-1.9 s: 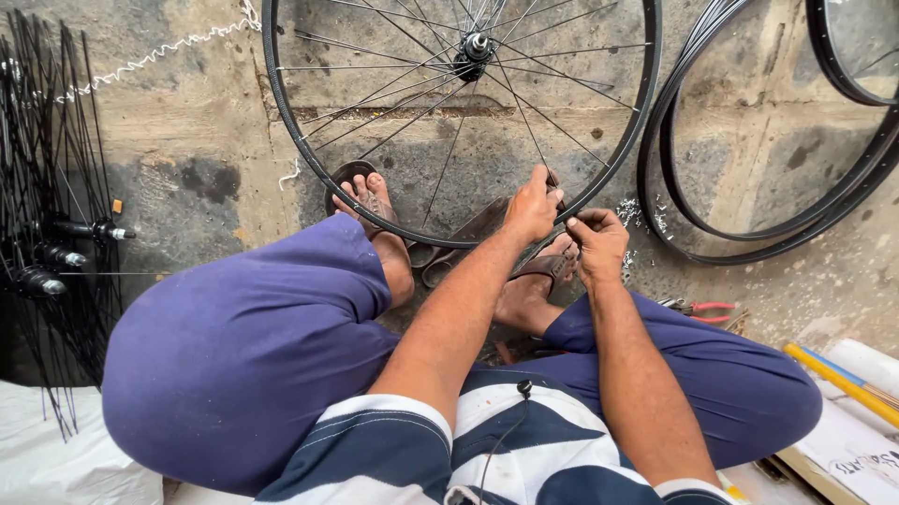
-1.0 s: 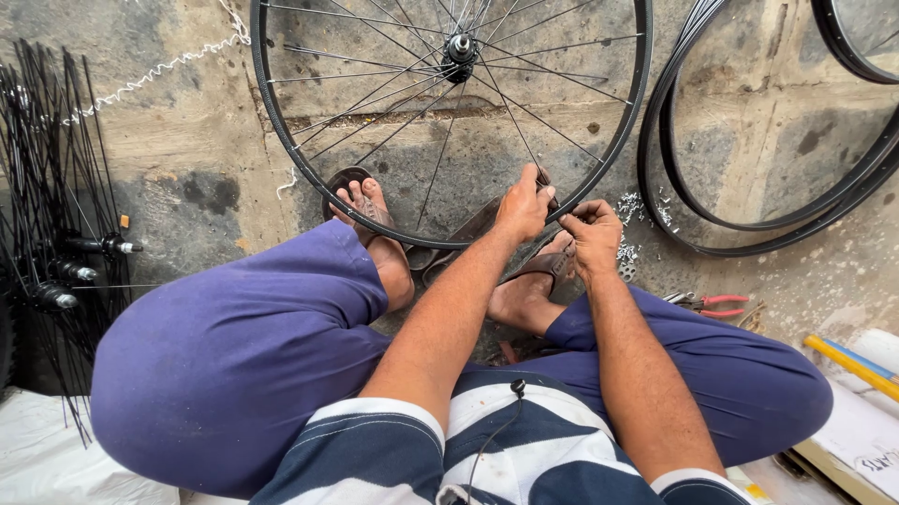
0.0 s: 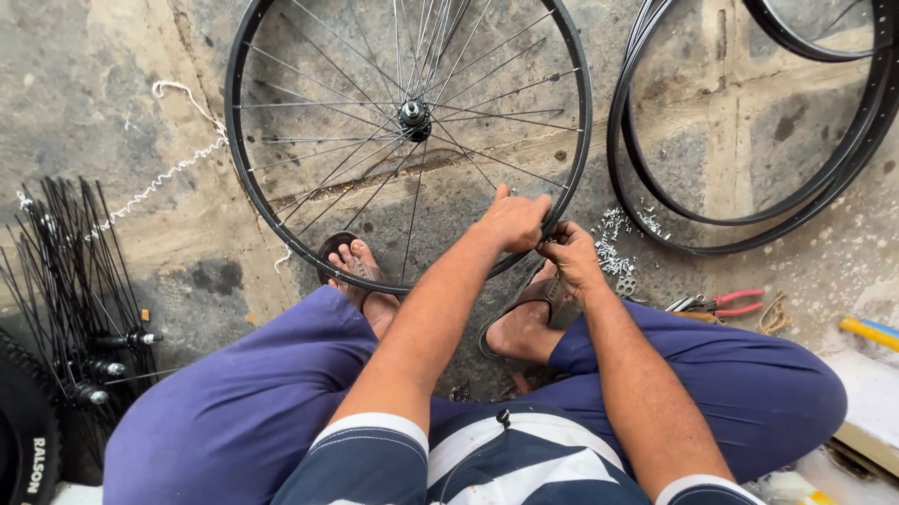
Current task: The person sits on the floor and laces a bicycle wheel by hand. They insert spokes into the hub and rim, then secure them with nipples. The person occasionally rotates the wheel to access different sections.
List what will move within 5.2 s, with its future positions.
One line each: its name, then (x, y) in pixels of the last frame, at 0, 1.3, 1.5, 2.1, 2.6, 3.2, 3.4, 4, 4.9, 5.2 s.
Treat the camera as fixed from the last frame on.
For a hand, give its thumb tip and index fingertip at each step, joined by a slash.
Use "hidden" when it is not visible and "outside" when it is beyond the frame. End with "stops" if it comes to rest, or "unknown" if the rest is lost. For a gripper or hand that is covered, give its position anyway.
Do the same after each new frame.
large dark metal scissors: (458, 281) (458, 281) (458, 281) (458, 281) (458, 281) (458, 281) (458, 281) (458, 281) (450, 294) (453, 300)
left hand: (531, 232)/(539, 215) (533, 237)/(537, 217) (532, 239)/(535, 216) (550, 191)/(552, 181) (550, 191)/(542, 198) (548, 193)/(539, 191) (508, 193)/(495, 190) (473, 211)/(452, 219) (418, 188)/(406, 181) (424, 193)/(406, 176)
right hand: (539, 246)/(545, 231) (541, 239)/(545, 227) (547, 236)/(540, 224) (555, 220)/(537, 228) (551, 220)/(536, 229) (541, 215)/(528, 230) (541, 212)/(526, 226) (538, 197)/(528, 213) (471, 303)/(462, 274) (471, 302)/(464, 278)

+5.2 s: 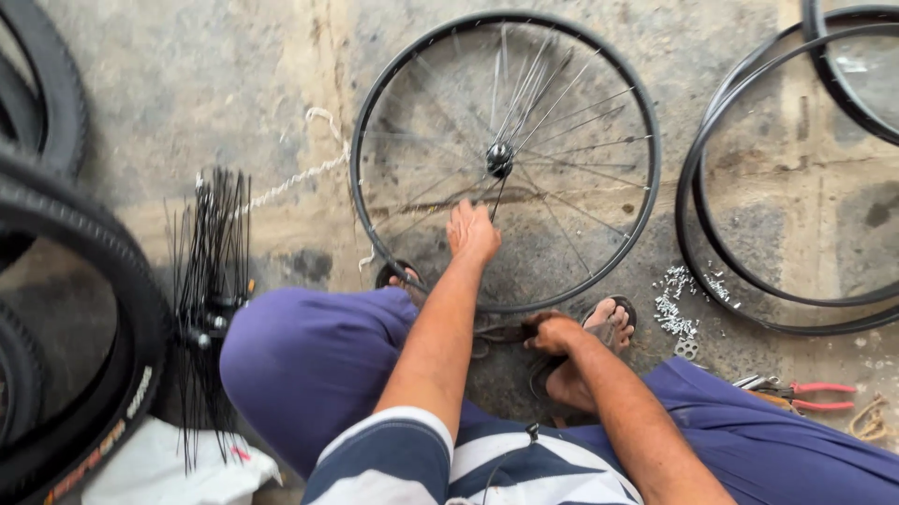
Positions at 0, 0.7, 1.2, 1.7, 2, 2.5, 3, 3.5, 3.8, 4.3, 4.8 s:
large dark metal scissors: (508, 334) (515, 359) (520, 379) (519, 387) stops
left hand: (498, 230)/(485, 214) (511, 226)/(498, 215) (535, 205)/(526, 215) (470, 163)/(485, 167) (479, 150)/(485, 149) (500, 150)/(482, 155) (460, 157)/(456, 163) (514, 236)/(511, 244) (532, 263)/(520, 256) (533, 249)/(533, 247) (563, 268)/(560, 265)
right hand: (526, 342)/(522, 318) (550, 324)/(557, 319) (521, 350)/(539, 341) (514, 328)/(520, 293) (520, 317)/(512, 296) (528, 319)/(526, 302) (523, 315)/(526, 306) (528, 315)/(530, 297) (560, 324)/(571, 306) (542, 314)/(552, 281) (563, 299)/(567, 285)

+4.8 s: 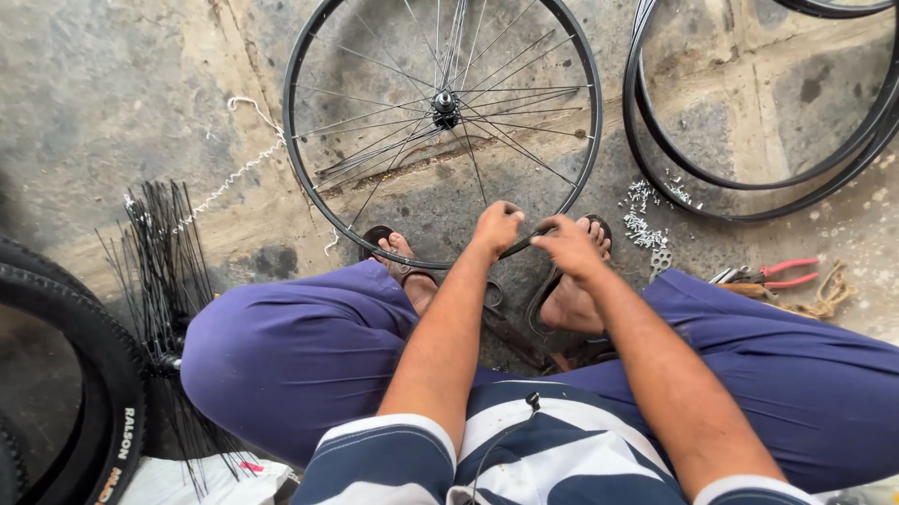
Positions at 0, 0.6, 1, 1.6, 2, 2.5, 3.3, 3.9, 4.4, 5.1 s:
left hand: (527, 210)/(523, 208) (563, 200)/(558, 200) (568, 201)/(561, 199) (565, 201)/(560, 201) (563, 201)/(559, 201) (559, 202)/(554, 204) (555, 208)/(551, 208) (559, 205)/(553, 207) stops
right hand: (533, 240)/(535, 226) (596, 218)/(598, 218) (597, 227)/(597, 219) (587, 218)/(600, 210) (583, 220)/(596, 210) (577, 220)/(585, 210) (562, 224)/(565, 211) (572, 221)/(569, 212) (563, 222)/(558, 220) (564, 220)/(558, 218)

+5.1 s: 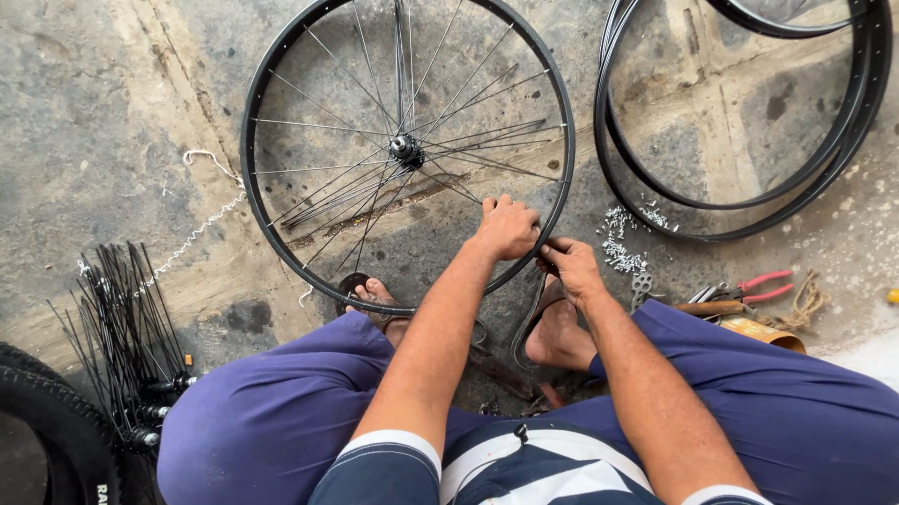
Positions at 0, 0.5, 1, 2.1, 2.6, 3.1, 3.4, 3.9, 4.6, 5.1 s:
left hand: (537, 230)/(533, 230) (512, 195)/(482, 184) (502, 254)/(493, 245) (526, 225)/(514, 224) (506, 236)/(495, 238) (534, 222)/(526, 225) (541, 224)/(533, 227) (542, 223)/(534, 229) (533, 219)/(521, 228) (549, 237)/(550, 220)
right hand: (541, 246)/(536, 243) (535, 243)/(529, 242) (542, 235)/(539, 236) (548, 239)/(546, 232) (546, 236)/(545, 229) (566, 250)/(564, 243) (567, 249)/(568, 240) (563, 252)/(565, 244) (554, 247)/(557, 238) (550, 245)/(552, 239)

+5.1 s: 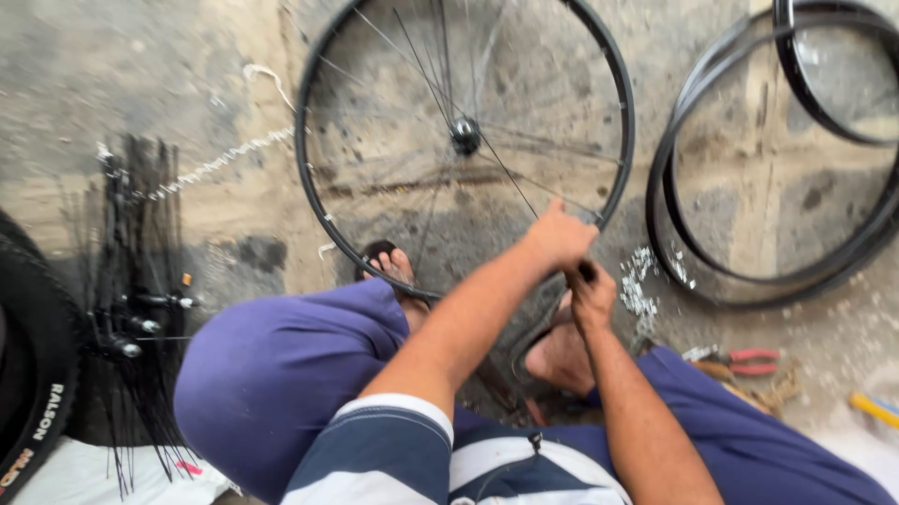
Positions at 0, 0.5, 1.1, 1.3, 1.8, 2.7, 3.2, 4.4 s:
left hand: (574, 261)/(580, 245) (561, 257)/(568, 239) (560, 256)/(571, 240) (560, 257)/(572, 240) (559, 255)/(570, 241) (560, 254)/(575, 242) (560, 254)/(572, 242) (445, 190)/(443, 187)
right hand: (571, 268)/(573, 263) (565, 265)/(567, 256) (562, 265)/(568, 258) (561, 267)/(568, 259) (560, 268)/(567, 260) (562, 269)/(569, 259) (560, 269)/(568, 259) (557, 232)/(556, 249)

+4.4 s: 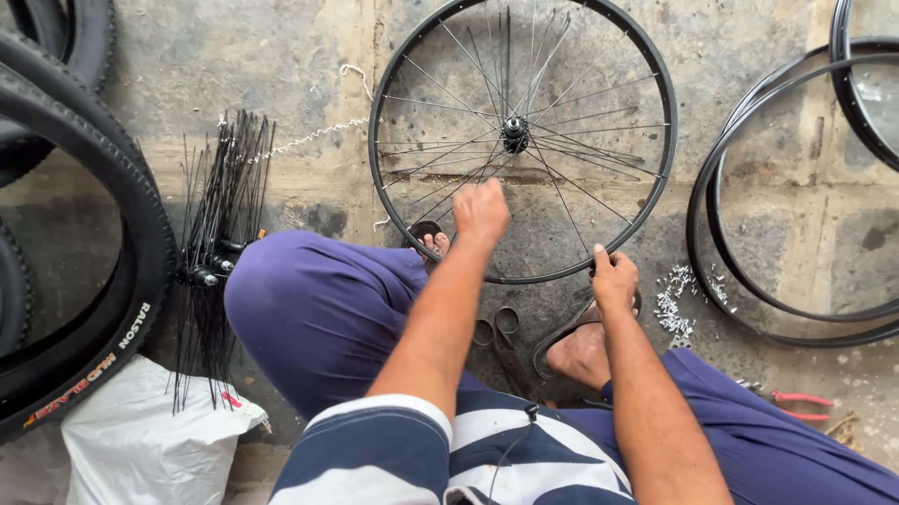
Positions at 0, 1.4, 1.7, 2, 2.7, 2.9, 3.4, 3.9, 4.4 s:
left hand: (495, 192)/(493, 190) (499, 188)/(488, 187) (495, 192)/(487, 192) (514, 214)/(497, 194) (559, 191)/(530, 193) (561, 187)/(521, 189) (565, 212)/(550, 215) (592, 222)/(596, 222) (583, 230)/(548, 218)
right hand: (598, 245)/(595, 263) (522, 150)/(498, 173) (517, 234)/(529, 251) (551, 241)/(562, 246) (674, 279)/(672, 265) (632, 278)/(630, 279) (600, 283)/(598, 285) (599, 284)/(594, 281) (610, 281)/(614, 276)

